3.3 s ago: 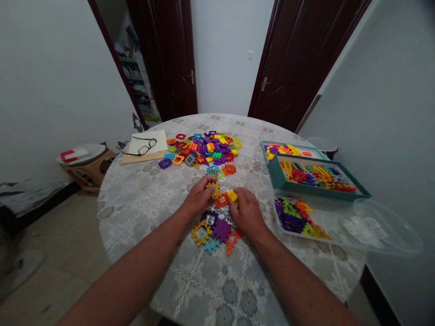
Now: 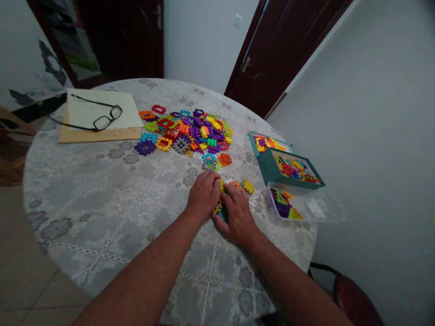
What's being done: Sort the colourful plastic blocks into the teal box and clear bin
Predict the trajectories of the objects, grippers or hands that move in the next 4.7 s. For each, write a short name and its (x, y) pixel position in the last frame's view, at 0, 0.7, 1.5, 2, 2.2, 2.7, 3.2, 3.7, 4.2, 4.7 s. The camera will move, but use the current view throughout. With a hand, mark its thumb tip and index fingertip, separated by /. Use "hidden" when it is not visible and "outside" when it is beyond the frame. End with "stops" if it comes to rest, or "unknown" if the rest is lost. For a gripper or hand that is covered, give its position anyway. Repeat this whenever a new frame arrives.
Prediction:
yellow square frame block: (218, 207) (224, 190) (244, 193) (238, 190) (234, 193) (252, 189) (247, 191) (240, 196) (235, 200) (235, 207)
left hand: (217, 181)/(222, 181) (211, 180)/(219, 176) (229, 194)/(228, 188) (231, 183)/(225, 181) (237, 193)/(231, 191) (223, 194)/(223, 185) (227, 206)/(229, 191) (228, 205)/(236, 188) (232, 211)/(234, 186) (233, 213)/(241, 187)
right hand: (214, 216)/(217, 193) (225, 200)/(229, 183) (249, 195)/(242, 186) (241, 194)/(234, 186) (239, 196)/(230, 193) (256, 189)/(249, 187) (255, 188)/(249, 186) (244, 195)/(239, 195) (245, 199)/(235, 190) (243, 196)/(236, 189)

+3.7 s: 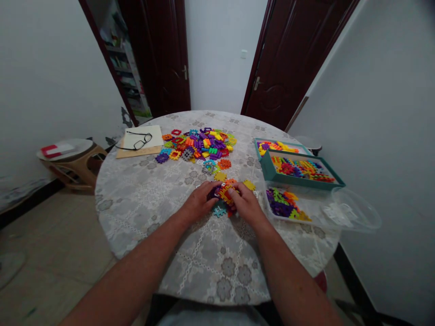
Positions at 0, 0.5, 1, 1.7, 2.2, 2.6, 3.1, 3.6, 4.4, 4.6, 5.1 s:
yellow square frame block: (227, 191) (223, 194) (222, 200) (244, 180) (279, 157) (276, 159) hidden hidden hidden hidden hidden
solid purple square block: (230, 202) (230, 202) (230, 202) (230, 202) (230, 202) (230, 202) (230, 202) (227, 201) (224, 198) (220, 192) (200, 173)
left hand: (217, 200)/(224, 184) (220, 205)/(224, 183) (220, 206)/(228, 183) (211, 184)/(212, 179) (207, 183)/(210, 183) (207, 183)/(209, 184) (211, 191)/(213, 183) (211, 194)/(215, 182) (214, 189)/(217, 185) (215, 188)/(220, 186) (198, 172)/(196, 165)
right hand: (229, 189)/(227, 190) (226, 191)/(220, 184) (228, 189)/(223, 185) (246, 180)/(242, 173) (281, 153)/(280, 151) (280, 152)/(277, 151) (237, 194)/(232, 187) (230, 202)/(226, 194) (228, 198)/(230, 200) (227, 192)/(230, 195) (219, 219)/(216, 205)

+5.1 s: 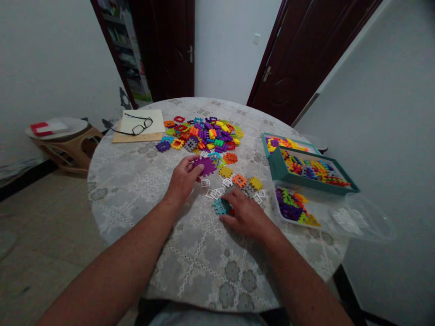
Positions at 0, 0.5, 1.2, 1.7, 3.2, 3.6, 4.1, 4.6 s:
solid purple square block: (207, 167) (210, 171) (216, 179) (217, 182) hidden hidden hidden hidden
teal lattice square block: (221, 206) (223, 203) (230, 188) (227, 190) (223, 185) hidden hidden hidden
solid grey square block: (232, 189) (232, 189) hidden hidden (223, 186) (238, 184) (307, 148) hidden
left hand: (205, 165)/(202, 157) (207, 172)/(207, 164) (216, 182)/(215, 170) (225, 192)/(225, 177) (226, 194)/(228, 174) (227, 190)/(226, 168) (217, 182)/(221, 173) (217, 181)/(221, 177)
right hand: (224, 217)/(221, 202) (231, 210)/(229, 209) (238, 188)/(234, 194) (238, 184)/(234, 188) (228, 189)/(226, 178) (244, 181)/(243, 176) (306, 147)/(308, 148) (293, 150)/(295, 153)

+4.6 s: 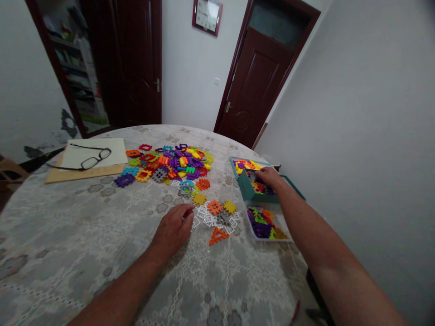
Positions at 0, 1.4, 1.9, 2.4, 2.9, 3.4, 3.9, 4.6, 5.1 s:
orange patterned square block: (214, 208) (214, 208) (197, 216) (198, 219) (189, 215) (189, 214) hidden hidden hidden
solid yellow square block: (230, 207) hidden (219, 208) (217, 208) (212, 207) (197, 217) (178, 207) (178, 208) hidden
solid yellow square block: (199, 198) (199, 198) (199, 198) (199, 198) (199, 198) (199, 198) (199, 198) (197, 197) (187, 205)
left hand: (192, 213)/(196, 209) (192, 215)/(196, 211) (191, 217)/(196, 209) (195, 225)/(197, 219) (187, 216)/(192, 207) (193, 215)/(194, 204) (179, 211)/(176, 195) (176, 203)/(176, 196) (187, 213)/(188, 193)
right hand: (257, 173)/(259, 174) (213, 217)/(216, 209) (219, 214)/(218, 202) (217, 214)/(216, 201) (213, 214)/(211, 201) (200, 228)/(193, 209) (204, 213)/(202, 198) (195, 207)/(194, 197) (191, 208)/(189, 199)

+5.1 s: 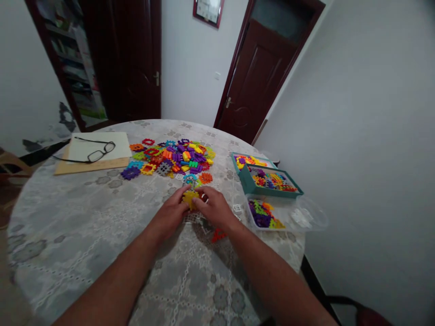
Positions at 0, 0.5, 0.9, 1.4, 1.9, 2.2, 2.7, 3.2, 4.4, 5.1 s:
solid yellow square block: (191, 197) (232, 178) (275, 172) hidden hidden hidden hidden hidden hidden hidden
light blue square frame block: (190, 180) (190, 180) (190, 180) (190, 180) (190, 180) (190, 180) (190, 180) (186, 186) (178, 194) (172, 190)
grey square frame block: hidden hidden hidden hidden hidden hidden hidden hidden (204, 192) (191, 195)
left hand: (192, 204)/(193, 186) (197, 200)/(194, 188) (196, 198)/(193, 194) (193, 198)/(192, 196) (192, 198)/(192, 196) (185, 195)/(187, 193) (176, 193)/(178, 189) (173, 197)/(176, 188) (182, 195)/(183, 193) (180, 191)/(175, 190)
right hand: (196, 200)/(193, 191) (234, 181)/(233, 176) (276, 170)/(277, 168) (273, 171)/(273, 173) unknown

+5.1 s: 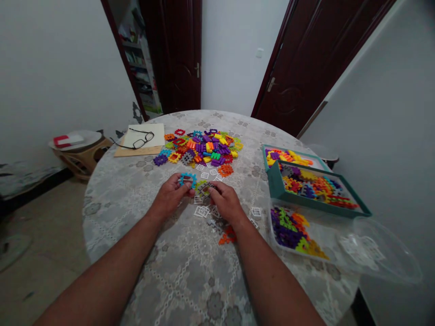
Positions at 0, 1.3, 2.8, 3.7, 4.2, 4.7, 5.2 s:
light blue square frame block: (187, 180) (193, 183) hidden hidden hidden hidden (213, 194)
grey square frame block: (205, 188) (194, 186) hidden hidden hidden hidden hidden
lime green square frame block: (200, 188) (194, 188) hidden hidden hidden hidden (212, 197)
orange square frame blocks: hidden (225, 170) (205, 194) (198, 196) (201, 198) (215, 190) (211, 199)
left hand: (193, 182)/(191, 180) (194, 191)/(196, 181) (200, 191)/(201, 189) (205, 197)/(206, 193) (203, 199)/(207, 194) (216, 193)/(219, 190) (209, 203)/(214, 192)
right hand: (210, 188)/(205, 187) (221, 173)/(229, 167) (212, 205)/(211, 190) (205, 209)/(201, 193) (208, 205)/(205, 190) (219, 196)/(217, 185) (215, 206)/(214, 189)

